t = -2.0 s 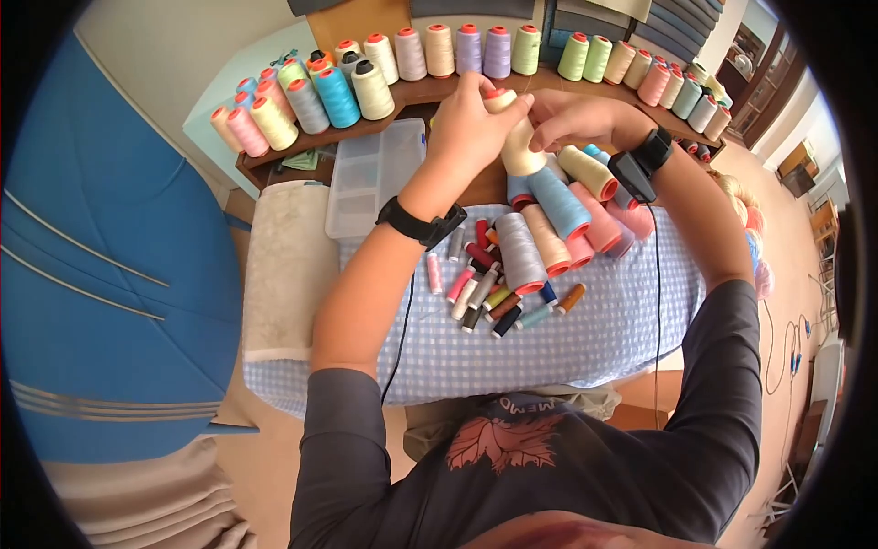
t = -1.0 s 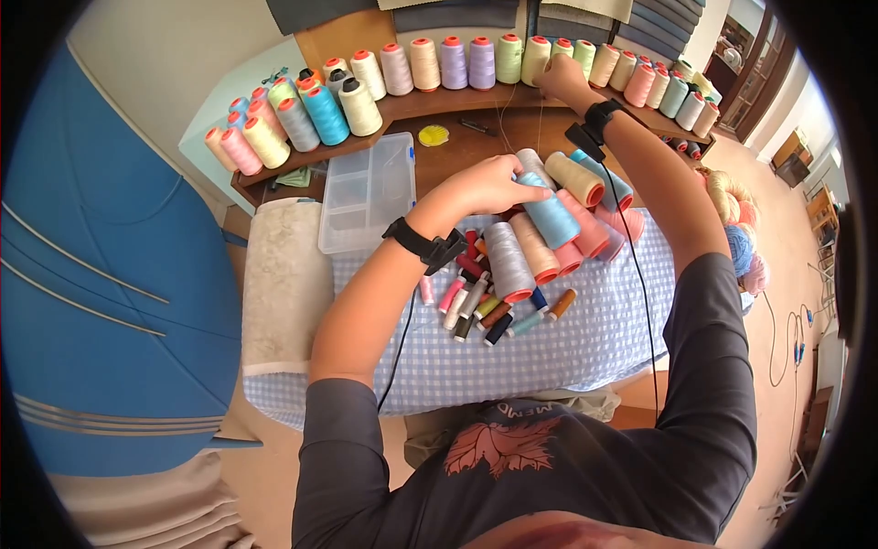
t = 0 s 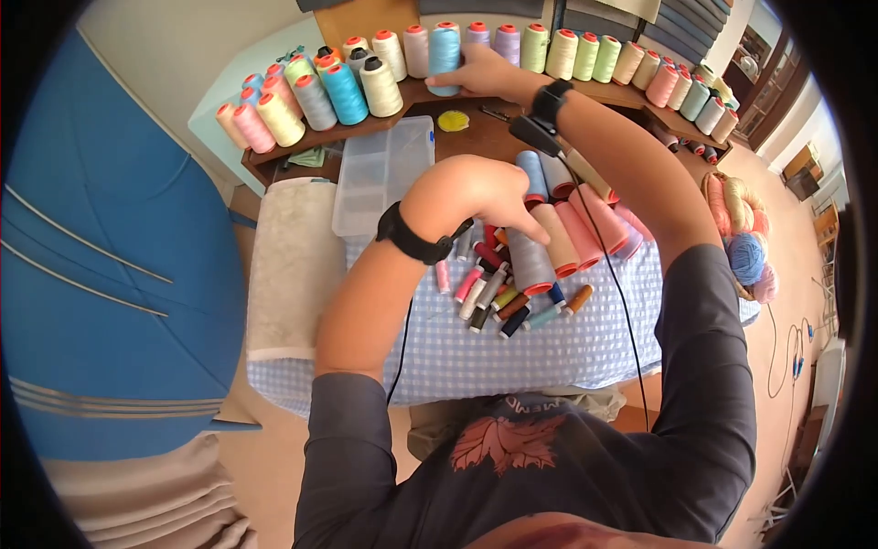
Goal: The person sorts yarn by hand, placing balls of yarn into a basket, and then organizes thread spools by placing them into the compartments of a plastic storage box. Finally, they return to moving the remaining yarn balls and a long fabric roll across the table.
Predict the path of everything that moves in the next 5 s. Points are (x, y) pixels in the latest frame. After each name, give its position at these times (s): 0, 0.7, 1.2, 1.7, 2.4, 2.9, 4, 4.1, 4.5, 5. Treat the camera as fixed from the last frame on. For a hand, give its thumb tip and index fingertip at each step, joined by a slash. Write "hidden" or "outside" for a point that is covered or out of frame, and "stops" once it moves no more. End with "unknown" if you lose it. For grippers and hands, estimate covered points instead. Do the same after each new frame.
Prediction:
light blue thread cone: (444, 59) (399, 60) stops
grey thread cone: (530, 259) (531, 255) (472, 129) (446, 69) (429, 58) stops
pale yellow thread cone: (593, 180) (593, 180) (607, 166) (629, 142) (569, 85) (459, 53) (469, 56) stops
periwinkle blue thread cone: (531, 176) (531, 176) (531, 176) (531, 176) (531, 176) (531, 176) (547, 173) (545, 170) (525, 74) (518, 62)
sky blue thread cone: (637, 180) (637, 180) (637, 180) (637, 180) (637, 180) (637, 180) (637, 180) (637, 180) (644, 182) (648, 162)
left hand: (536, 242)/(488, 221) (534, 247)/(505, 222) (473, 114)/(451, 101) (453, 49)/(441, 27) (464, 90)/(441, 82) (462, 99)/(429, 86) (551, 194)/(535, 155) (547, 195)/(530, 154) (530, 95)/(495, 54) (511, 77)/(482, 55)
right hand: (428, 83)/(449, 74) (475, 114)/(471, 101) (586, 180)/(597, 149) (596, 145)/(608, 127) (544, 83)/(562, 59) (445, 63)/(468, 46) (588, 143)/(593, 128) (602, 141)/(615, 127) (611, 172)/(621, 161) (615, 144)/(622, 141)

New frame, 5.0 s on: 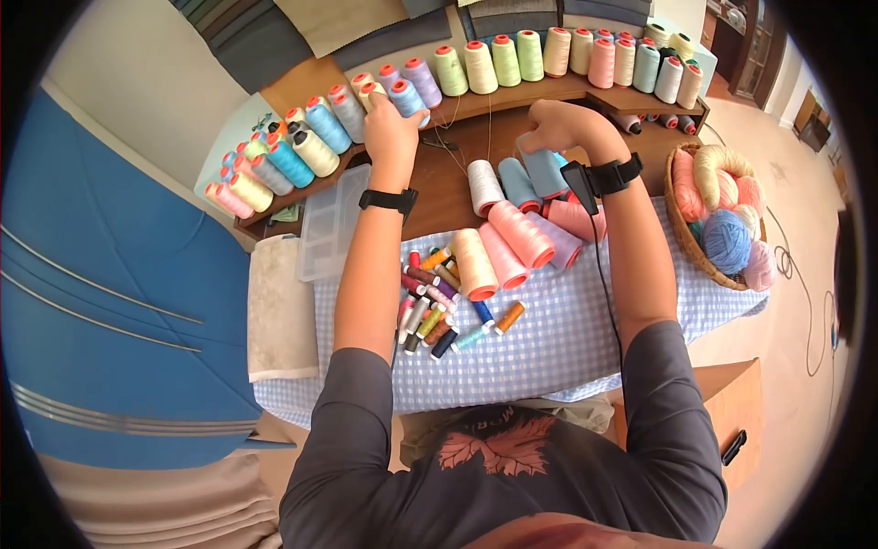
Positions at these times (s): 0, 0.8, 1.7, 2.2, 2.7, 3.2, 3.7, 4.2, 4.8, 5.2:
sky blue thread cone: (543, 166) (442, 88) (428, 86) stops
turquoise thread cone: hidden hidden (562, 179) (518, 112) (467, 82) (480, 93) (464, 80) (487, 51) (465, 78) (464, 80)
white thread cone: (484, 187) (484, 187) (493, 195) (455, 152) (428, 127) (431, 127) (433, 127) (434, 131) (432, 127) (435, 117)
left hand: (423, 111)/(388, 100) (429, 117)/(419, 116) (501, 190)/(499, 177) (466, 158)/(458, 119) (439, 133)/(412, 100) (441, 135)/(413, 105) (443, 136)/(428, 125) (444, 136)/(429, 123) (443, 135)/(422, 116) (448, 128)/(427, 109)
right hand: (528, 150)/(546, 143) (439, 82)/(452, 57) (545, 169)/(556, 151) (512, 116)/(520, 96) (458, 87)/(474, 58) (470, 94)/(492, 67) (448, 86)/(467, 47) (482, 63)/(503, 49) (454, 99)/(478, 79) (470, 100)/(483, 85)

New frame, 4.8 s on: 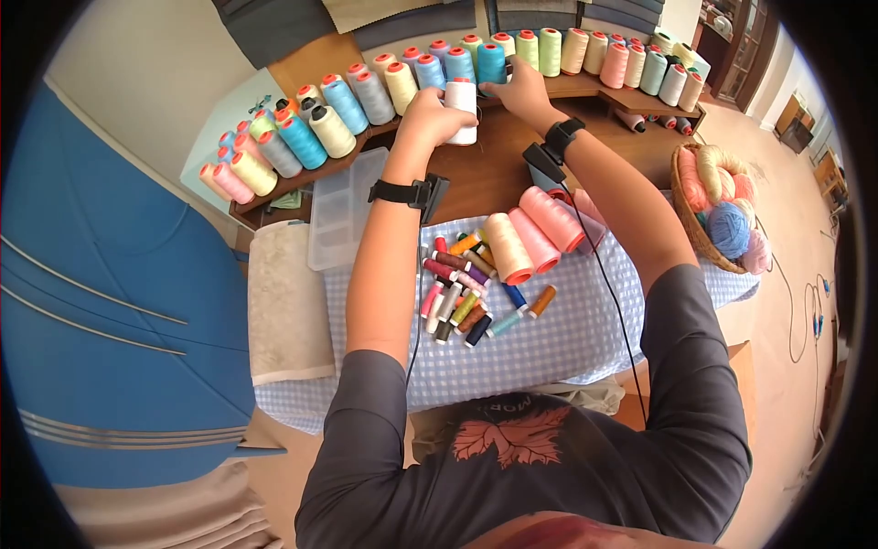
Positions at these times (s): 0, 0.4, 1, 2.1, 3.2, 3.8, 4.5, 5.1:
white thread cone: (461, 111) (465, 102) (527, 71) (520, 69) stops
salmon pink thread cone: (589, 206) (589, 206) (589, 206) (602, 183) (544, 66) stops
coral pink thread cone: (551, 220) (551, 220) (551, 220) (556, 220) (524, 119) (583, 63) (568, 63) (568, 63)
lavender thread cone: (589, 233) (589, 233) (589, 233) (589, 233) (589, 233) (585, 220) (587, 223) (573, 215)
left hand: (473, 120)/(448, 101) (479, 113)/(454, 93) (515, 174)/(481, 177) (532, 224)/(544, 200) (537, 109)/(513, 108) (557, 217)/(573, 193) (557, 223)/(568, 207) (544, 220)/(554, 198)
right hand: (480, 86)/(503, 70) (497, 89)/(507, 76) (516, 73)/(537, 67) (628, 194)/(616, 174) (535, 147)/(520, 126) (568, 65)/(590, 71) (572, 69)/(584, 62) (547, 175)/(559, 164)

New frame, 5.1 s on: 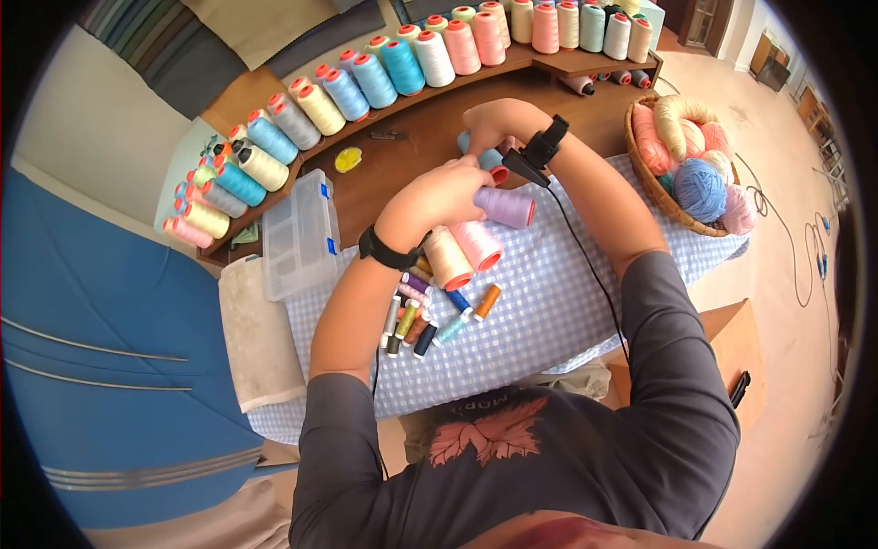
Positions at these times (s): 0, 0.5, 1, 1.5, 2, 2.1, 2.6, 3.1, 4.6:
dusty blue thread cone: (483, 154) (534, 38) (517, 31) stops
lavender thread cone: (503, 207) (509, 202) (494, 173) (467, 125) (556, 30) (557, 31) (555, 40) stops
light pink thread cone: (477, 244) (477, 244) (477, 244) (477, 244) (475, 242) (476, 241) (478, 153) (544, 41) (581, 46)
peach thread cone: (447, 258) (447, 258) (447, 258) (447, 258) (447, 258) (447, 258) (447, 258) (447, 258) (526, 108)
left hand: (480, 215)/(489, 188) (491, 211)/(488, 189) (493, 174)/(486, 151) (468, 114)/(450, 100) (475, 225)/(435, 215) (476, 224)/(436, 215) (468, 135)/(450, 136) (522, 178)/(523, 123) (510, 148)/(486, 111)
right hand: (479, 166)/(494, 150) (522, 39)/(535, 23) (520, 43)/(536, 34) (471, 147)/(447, 108) (543, 32)/(568, 31) (543, 36)/(568, 36) (501, 64)/(504, 34) (531, 41)/(546, 18) (512, 138)/(515, 93)

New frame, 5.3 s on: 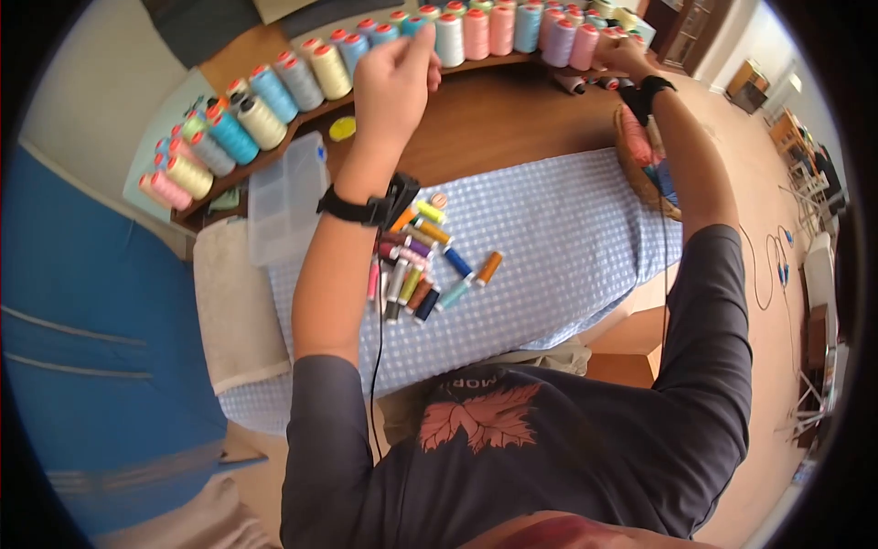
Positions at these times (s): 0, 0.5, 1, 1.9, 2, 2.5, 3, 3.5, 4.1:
clear plastic storage box: (287, 199) (287, 199) (287, 199) (287, 199) (291, 204) (295, 200) (293, 220) (309, 307) (312, 324)
left hand: (432, 29)/(435, 68) (430, 22)/(432, 80) (306, 116)/(293, 162) (270, 249)/(236, 243) (263, 244)/(235, 241) (272, 234)/(262, 261) (258, 254)/(271, 254) (265, 359)/(269, 355) (288, 370)/(264, 372)
right hand: (598, 50)/(605, 50) (574, 50)/(581, 44) (398, 145)/(407, 136) (357, 248)/(335, 214) (355, 253)/(336, 219) (373, 305)/(353, 291) (377, 303)/(373, 282) (382, 289)/(372, 277) (373, 274)/(366, 263)

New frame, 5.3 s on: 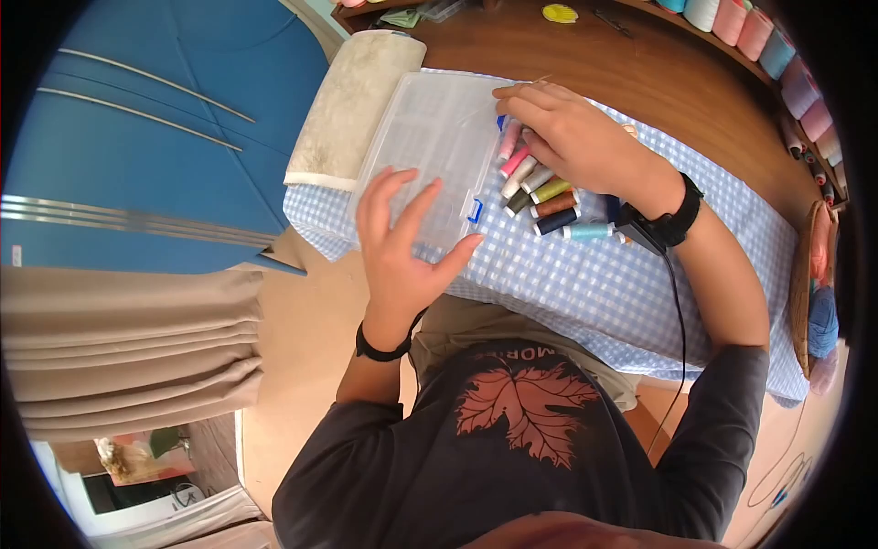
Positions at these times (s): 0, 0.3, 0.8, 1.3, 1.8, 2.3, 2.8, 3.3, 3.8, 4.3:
small navy thread spool: (556, 221) (556, 221) (556, 221) (556, 221) (556, 221) (556, 221) (559, 221) (535, 246) (387, 203) (373, 211)
small red and grey thread spools: hidden hidden hidden hidden hidden (546, 117) (549, 117) (547, 109) (540, 92) (444, 130)
left hand: (471, 240)/(448, 185) (473, 239)/(436, 171) (465, 231)/(435, 172) (287, 169)/(328, 144) (241, 208)/(263, 185) (562, 279)/(574, 246) (552, 245)/(558, 219) (513, 260)/(520, 233) (366, 218)/(378, 194) (375, 232)/(374, 206)
right hand: (535, 130)/(510, 111) (531, 137)/(513, 117) (542, 141)/(533, 127) (537, 141)/(527, 131) (548, 131)/(538, 117) (545, 130)/(547, 106) (543, 130)/(558, 117) (541, 116)/(555, 109) (530, 101)/(548, 99) (433, 148)/(462, 134)

